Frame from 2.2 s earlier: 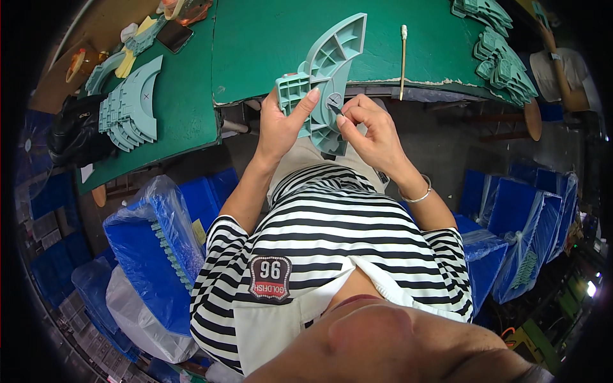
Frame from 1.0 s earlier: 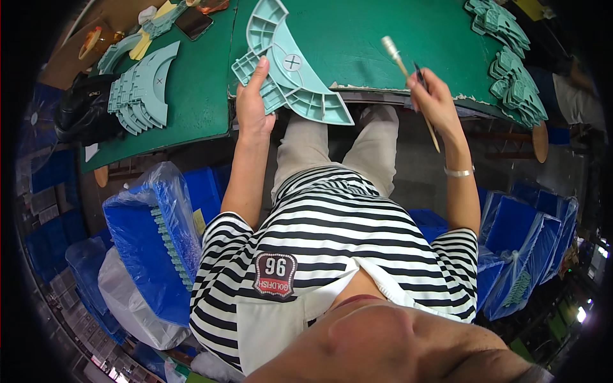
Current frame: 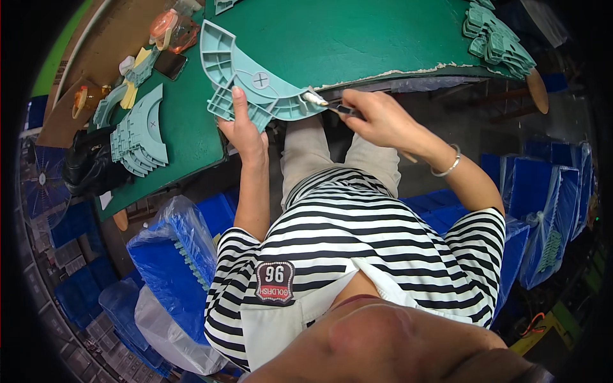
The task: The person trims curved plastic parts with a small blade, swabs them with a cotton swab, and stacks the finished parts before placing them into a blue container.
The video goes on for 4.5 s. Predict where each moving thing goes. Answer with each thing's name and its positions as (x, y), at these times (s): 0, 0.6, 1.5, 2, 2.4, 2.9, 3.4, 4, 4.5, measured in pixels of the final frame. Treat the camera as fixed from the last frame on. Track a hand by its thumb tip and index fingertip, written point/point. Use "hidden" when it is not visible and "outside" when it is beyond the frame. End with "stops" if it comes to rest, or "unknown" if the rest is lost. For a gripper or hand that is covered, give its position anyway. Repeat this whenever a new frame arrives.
curved mint-green plastic part: (251, 86) (272, 74) (270, 116) (285, 120) (281, 116) (213, 57) outside outside outside
small dark trimming blade: (345, 110) (337, 114) hidden hidden hidden (400, 74) (398, 92) (373, 83) (311, 53)
long cotton swab: (352, 117) (328, 109) (298, 111) (300, 109) (307, 98) (368, 58) (375, 73) (352, 69) (281, 66)
left hand: (236, 90)/(231, 83) (268, 89)/(256, 83) (305, 117)/(317, 114) (320, 123)/(325, 123) (310, 114)/(316, 122) (193, 59)/(204, 48) outside outside (210, 49)/(214, 48)
right hand: (348, 119)/(353, 112) (344, 118)/(347, 110) (348, 111)/(344, 104) (343, 100)/(336, 98) (343, 93)/(340, 90) (386, 69)/(387, 67) (387, 85)/(388, 84) (366, 79)/(371, 77) (286, 70)/(285, 63)

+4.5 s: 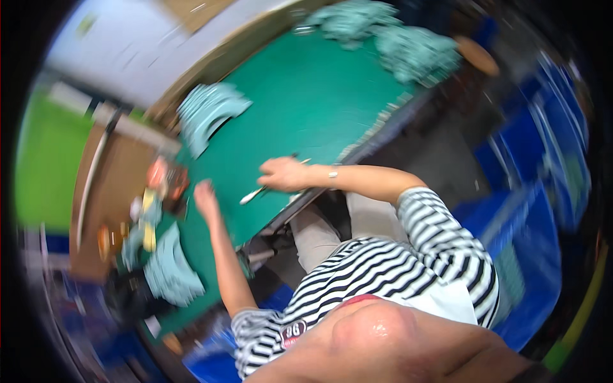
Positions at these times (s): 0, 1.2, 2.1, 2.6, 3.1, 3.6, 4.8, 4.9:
curved mint-green plastic part: (215, 115) (215, 115) (215, 115) (215, 115) (215, 115) (215, 115) (224, 118) (226, 122)
stack of curved mint-green parts: (208, 111) (208, 111) (208, 111) (208, 111) (208, 111) (208, 111) (209, 123) (210, 132)
left hand: (203, 186)/(207, 183) (213, 195)/(223, 196) (229, 187)/(228, 193) (233, 185)/(231, 192) (232, 186)/(232, 193) (203, 136)/(193, 138) (191, 96)/(199, 104) (185, 106)/(198, 109)
right hand: (270, 187)/(266, 182) (266, 164)/(269, 158) (275, 155)/(274, 151) (277, 153)/(277, 150) (275, 160)/(275, 157) (245, 102)/(244, 126) (229, 79)/(200, 100) (222, 78)/(195, 103)

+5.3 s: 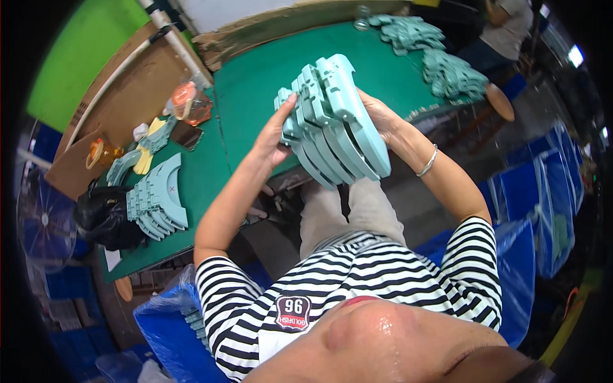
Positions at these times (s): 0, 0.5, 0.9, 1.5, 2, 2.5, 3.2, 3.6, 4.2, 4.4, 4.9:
curved mint-green plastic part: (356, 110) (424, 190) (474, 248) (469, 297) (435, 284) hidden hidden hidden hidden hidden hidden
stack of curved mint-green parts: (330, 120) (434, 191) (498, 258) (488, 304) (468, 292) (471, 291) (478, 286) (478, 283) (474, 278) hidden hidden
left hand: (293, 94)/(310, 96) (390, 163)/(399, 162) (476, 201)/(475, 206) (446, 304)/(444, 289) (437, 306)/(430, 286) (436, 307)/(431, 289) (437, 309)/(433, 292) (437, 309)/(433, 295) (453, 280)/(457, 273) (449, 224)/(445, 221) (310, 212)/(308, 210)
right hand: (344, 81)/(318, 90) (437, 184)/(420, 173) (492, 248)/(477, 233) (482, 294)/(483, 290) (440, 283)/(446, 286) (438, 284)/(446, 289) (440, 284)/(442, 291) (438, 284)/(437, 291) (453, 280)/(455, 281) (525, 261)/(524, 264) (396, 74)/(392, 77)

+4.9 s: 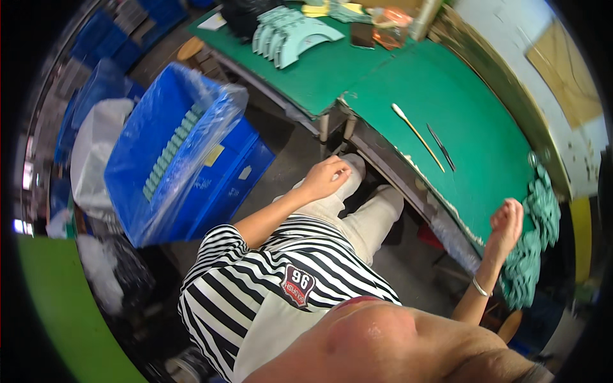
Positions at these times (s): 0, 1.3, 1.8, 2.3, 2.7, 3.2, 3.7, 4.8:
stack of curved mint-green parts: (290, 34) (290, 32) (255, 45) (194, 91) (169, 118) (198, 137) (203, 146) (208, 153)
left hand: (349, 175)/(349, 172) (290, 20)/(292, 21) (245, 49)/(247, 47) (162, 123)/(179, 107) (201, 165)/(201, 167) (204, 171)/(201, 173) (205, 170)/(204, 173) (210, 165)/(204, 166)
right hand: (511, 204)/(507, 201) (320, 37)/(310, 36) (307, 40)/(295, 43) (226, 62)/(217, 71) (177, 117)/(184, 120) (204, 152)/(215, 135) (207, 161)/(216, 145) (217, 168)/(223, 152)

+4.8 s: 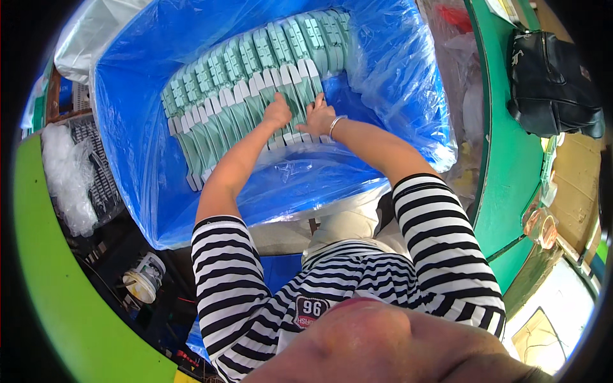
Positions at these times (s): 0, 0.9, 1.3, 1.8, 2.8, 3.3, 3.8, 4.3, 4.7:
small dark trimming blade: (471, 308) (471, 308) (471, 308) (471, 308) (471, 308) (475, 296) (477, 286) (480, 281) (474, 304)
stack of curved mint-green parts: (300, 100) (308, 101) (322, 114) hidden hidden hidden hidden hidden hidden
curved mint-green plastic part: hidden hidden hidden (476, 318) (476, 318) (472, 320) (473, 314) (488, 345) (483, 338)
curved mint-green plastic part: hidden hidden hidden hidden (454, 368) (461, 340) hidden hidden hidden
left hand: (287, 107)/(276, 99) (307, 114)/(304, 114) (312, 70)/(310, 70) (515, 175)/(511, 170) (479, 299)/(480, 293) (473, 314)/(482, 307) (461, 314)/(483, 305) (498, 344)/(497, 337) (496, 333)/(496, 320)
right hand: (298, 125)/(314, 103) (319, 127)/(308, 112) (326, 100)/(323, 94) outside (464, 358)/(466, 357) (465, 283)/(470, 278) (469, 294)/(473, 294) (473, 288)/(473, 289) (473, 305)/(471, 305)

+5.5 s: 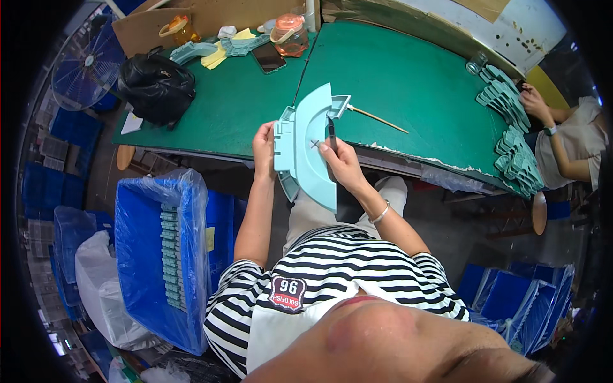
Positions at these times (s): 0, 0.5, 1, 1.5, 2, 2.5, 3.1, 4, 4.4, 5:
small dark trimming blade: (332, 136) (362, 140) (384, 140) (375, 194) (381, 182) (380, 179) (370, 189) (385, 202) (399, 171) hidden
curved mint-green plastic part: (306, 146) (335, 148) (384, 160) (352, 179) (355, 186) (357, 188) (354, 190) (356, 187) (349, 184) (346, 171)
curved mint-green plastic part: (337, 105) (259, 128) stops
left hand: (276, 124)/(283, 126) (231, 133)/(223, 127) (340, 163)/(351, 146) (343, 174)/(347, 172) (346, 182)/(351, 178) (349, 183)/(353, 180) (347, 185)/(351, 182) (349, 183)/(353, 181) (342, 180)/(345, 178) (338, 167)/(341, 162)
right hand: (322, 147)/(325, 155) (350, 150)/(353, 160) (389, 157)/(374, 168) (380, 193)/(378, 203) (384, 181)/(384, 191) (383, 179)/(385, 189) (377, 187)/(381, 197) (383, 206)/(379, 215) (388, 169)/(383, 177) (372, 176)/(376, 182)

